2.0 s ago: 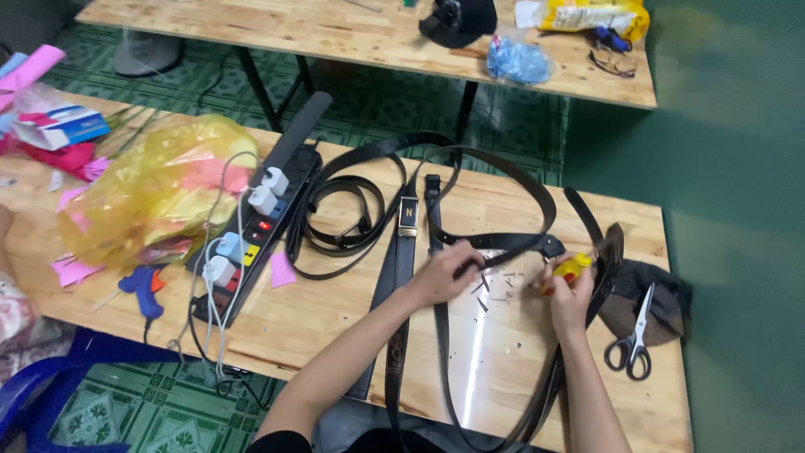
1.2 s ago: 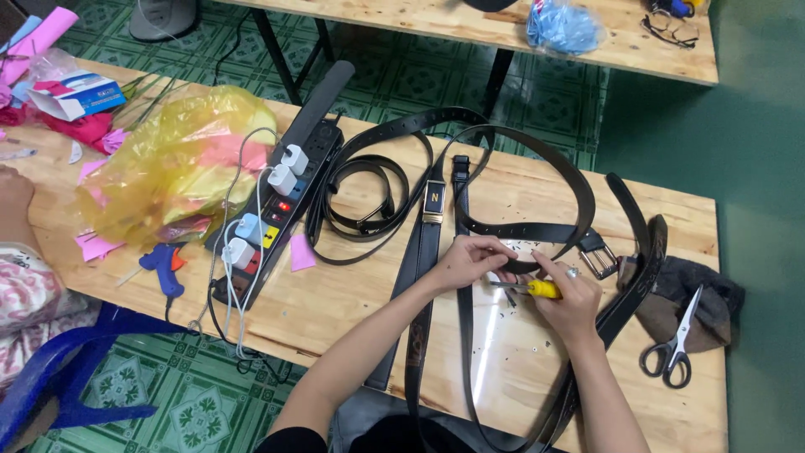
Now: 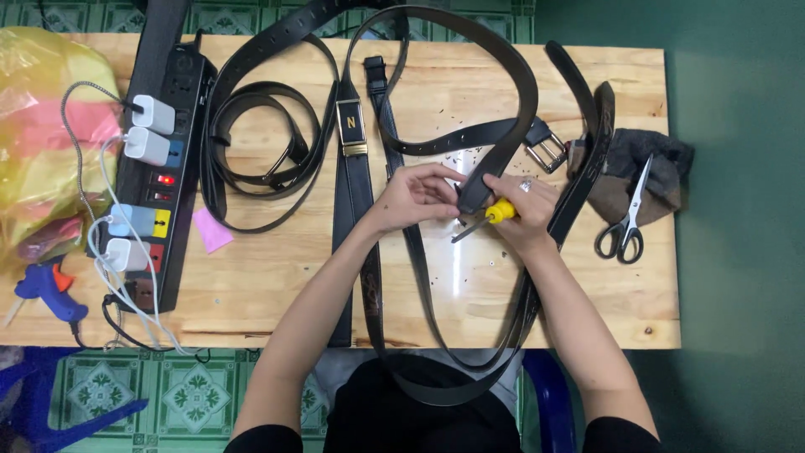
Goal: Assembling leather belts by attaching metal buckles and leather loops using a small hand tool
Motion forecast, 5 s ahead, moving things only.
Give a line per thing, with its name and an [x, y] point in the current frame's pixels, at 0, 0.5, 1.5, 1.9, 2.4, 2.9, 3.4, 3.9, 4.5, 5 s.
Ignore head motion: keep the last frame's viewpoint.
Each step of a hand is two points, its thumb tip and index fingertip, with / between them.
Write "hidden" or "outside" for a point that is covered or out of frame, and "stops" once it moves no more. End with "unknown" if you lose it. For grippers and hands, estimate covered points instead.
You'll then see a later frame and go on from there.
yellow-handled screwdriver: [496, 214] [488, 213] [492, 211] [490, 211] [487, 210] [493, 204] [488, 199] [489, 205] stops
left hand: [460, 217]/[466, 178] [453, 210]/[457, 172] [456, 208]/[461, 194] [459, 207]/[459, 205] [450, 192]/[456, 193] [458, 207]/[461, 195] [454, 206]/[453, 203] [452, 194]/[445, 197] [453, 192]/[452, 198] [429, 169]/[433, 170]

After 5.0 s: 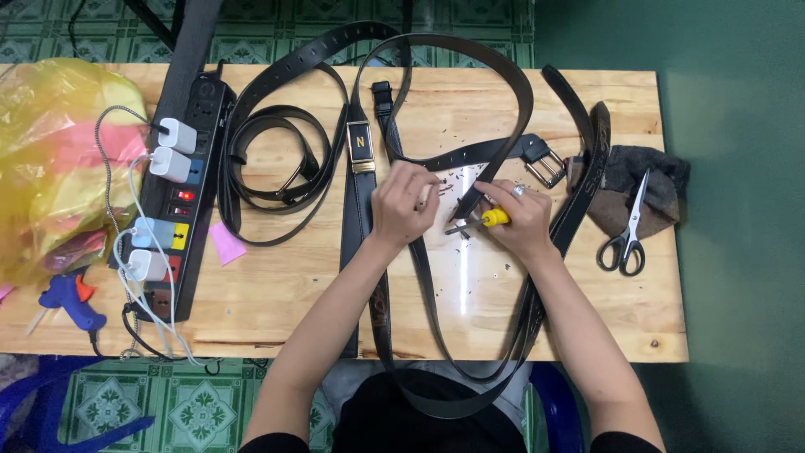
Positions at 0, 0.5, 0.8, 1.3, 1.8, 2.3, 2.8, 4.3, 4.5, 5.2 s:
yellow-handled screwdriver: [492, 218] [479, 232] [518, 199] [524, 172] [511, 188] [508, 187] [496, 228] stops
black leather strap without buckle: [481, 53] [474, 53] [480, 53] [480, 53] [482, 58] [472, 55] [468, 51] [446, 41] [436, 44] [446, 45]
left hand: [434, 183]/[438, 184] [386, 180]/[398, 158] [386, 169]/[387, 156] [444, 198]/[440, 190] [442, 214]/[458, 193] [441, 203]/[451, 191] [462, 242]/[477, 225] [284, 258]/[275, 241] [284, 268]/[278, 253] [286, 266]/[280, 253]
right hand: [480, 197]/[477, 186] [470, 219]/[466, 207] [514, 182]/[512, 169] [517, 183]/[533, 169] [499, 198]/[520, 170] [494, 190]/[524, 159] [491, 193]/[493, 176] [496, 200]/[492, 195] [496, 200]/[492, 197] [498, 201]/[491, 202]

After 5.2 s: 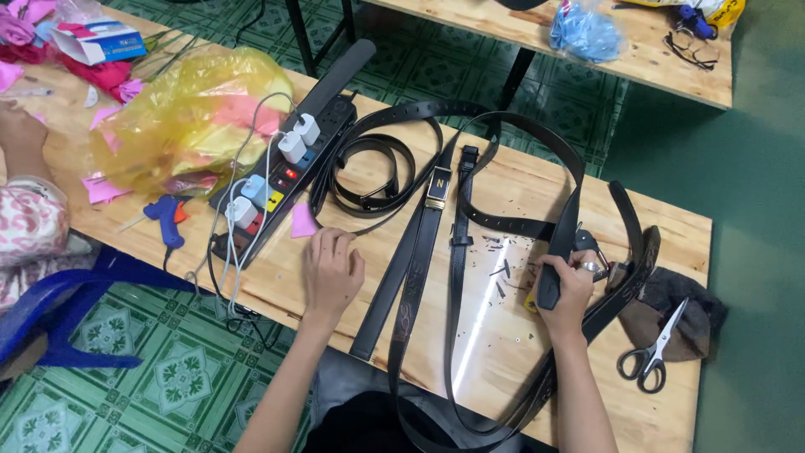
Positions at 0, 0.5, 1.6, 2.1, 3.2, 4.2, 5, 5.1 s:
black leather strap without buckle: [543, 132] [543, 133] [541, 131] [544, 129] [540, 124] [557, 131] stops
left hand: [351, 253]/[353, 240] [348, 253]/[351, 242] [370, 232]/[372, 223] [415, 201]/[410, 178] [419, 188]/[422, 170] [506, 279]/[511, 263] [506, 275]/[513, 250] [504, 275]/[515, 250]
right hand: [546, 266]/[541, 264] [547, 267]/[542, 265] [548, 262]/[541, 263] [547, 260]/[542, 260] [546, 252]/[542, 255] [535, 253]/[546, 234] [529, 255]/[529, 241] [529, 254]/[531, 240]

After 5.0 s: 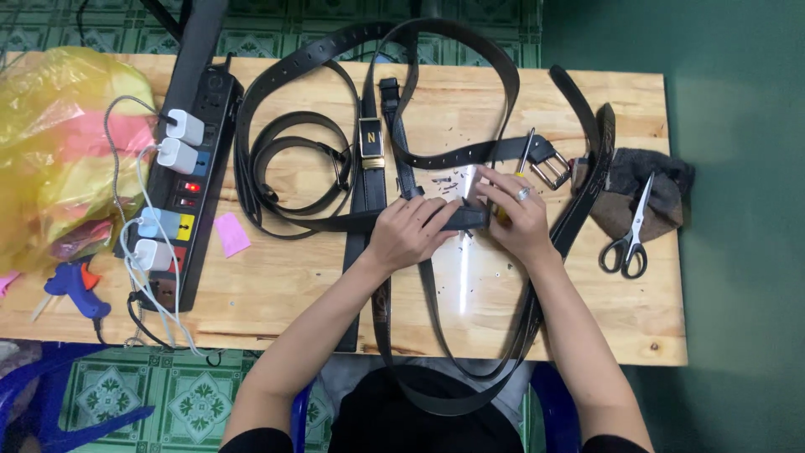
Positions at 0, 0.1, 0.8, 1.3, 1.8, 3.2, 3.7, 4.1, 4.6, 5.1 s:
black leather strap without buckle: [470, 39] [470, 40] [474, 47] [459, 44] [448, 46] [454, 47] [456, 46] [450, 41] [439, 40] [443, 42]
black perforated belt with pin buckle: [302, 60] [299, 60] [304, 58] [292, 60] [263, 66] [275, 67] [299, 53] [292, 57] [274, 61] [283, 60]
left hand: [459, 232]/[459, 201] [457, 233]/[460, 201] [451, 215]/[455, 194] [452, 218]/[455, 197] [440, 225]/[445, 201] [424, 216]/[429, 199] [435, 209]/[424, 190] [432, 217]/[427, 196] [444, 228]/[438, 206] [423, 215]/[416, 196]
right hand: [479, 197]/[473, 184] [478, 196]/[475, 182] [474, 204]/[475, 187] [459, 210]/[458, 200] [449, 222]/[447, 207] [463, 208]/[461, 198] [479, 195]/[475, 186] [491, 188]/[487, 173] [457, 223]/[448, 213] [495, 191]/[489, 180]

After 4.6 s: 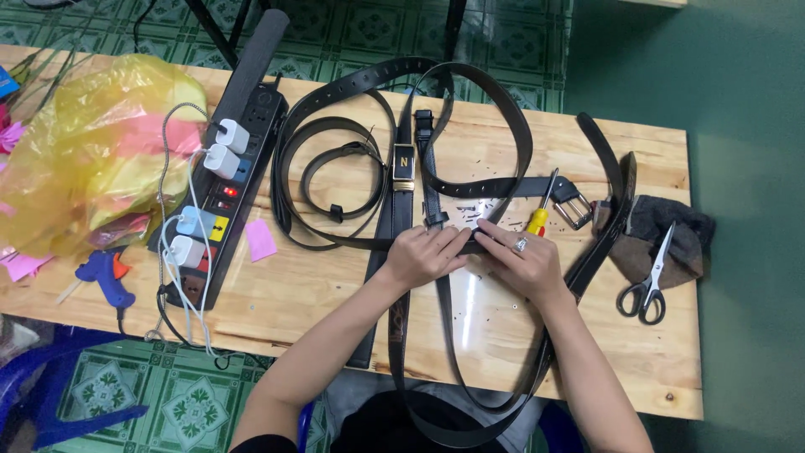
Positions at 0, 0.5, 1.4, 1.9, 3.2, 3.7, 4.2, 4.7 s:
black leather strap without buckle: [485, 81] [490, 85] [533, 126] [503, 158] [563, 253] [518, 196] [533, 214] [507, 181]
black belt with gold N buckle: [440, 437] [440, 437] [440, 437] [440, 437] [451, 434] [450, 436] [434, 435] [444, 413]
black perforated belt with pin buckle: [342, 87] [347, 86] [356, 103] [326, 134] [343, 99] stops
left hand: [472, 254]/[468, 231] [453, 239]/[447, 220] [445, 279]/[440, 247] [455, 294]/[462, 265] [388, 196]/[388, 170] [415, 158]/[416, 121] [456, 149]/[458, 158] [437, 354]/[448, 266]
right hand: [485, 249]/[477, 239] [523, 223]/[518, 212] [501, 254]/[493, 246] [533, 265]/[536, 217] [546, 370]/[561, 354] [511, 351]/[486, 311] [420, 338]/[454, 297] [491, 292]/[509, 260]

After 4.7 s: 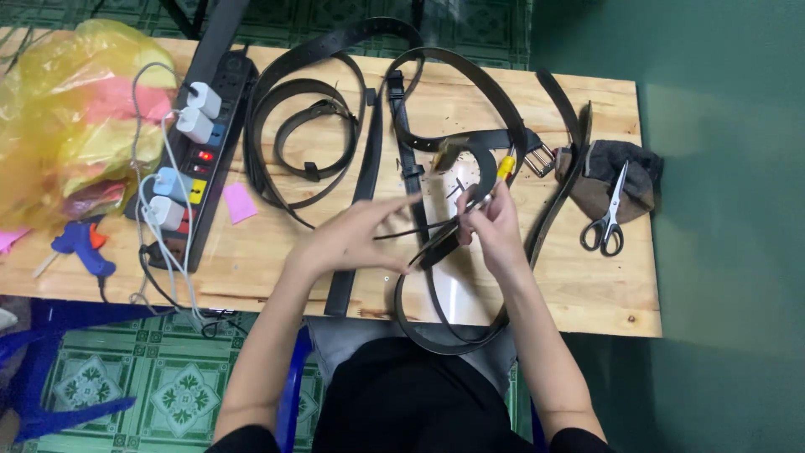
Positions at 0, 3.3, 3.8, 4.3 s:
black belt with gold N buckle: [428, 346] [440, 297] [453, 297] [473, 340]
right hand: [461, 215]/[474, 184] [577, 140]/[589, 153] [552, 150]/[569, 173] [455, 227]/[486, 236]

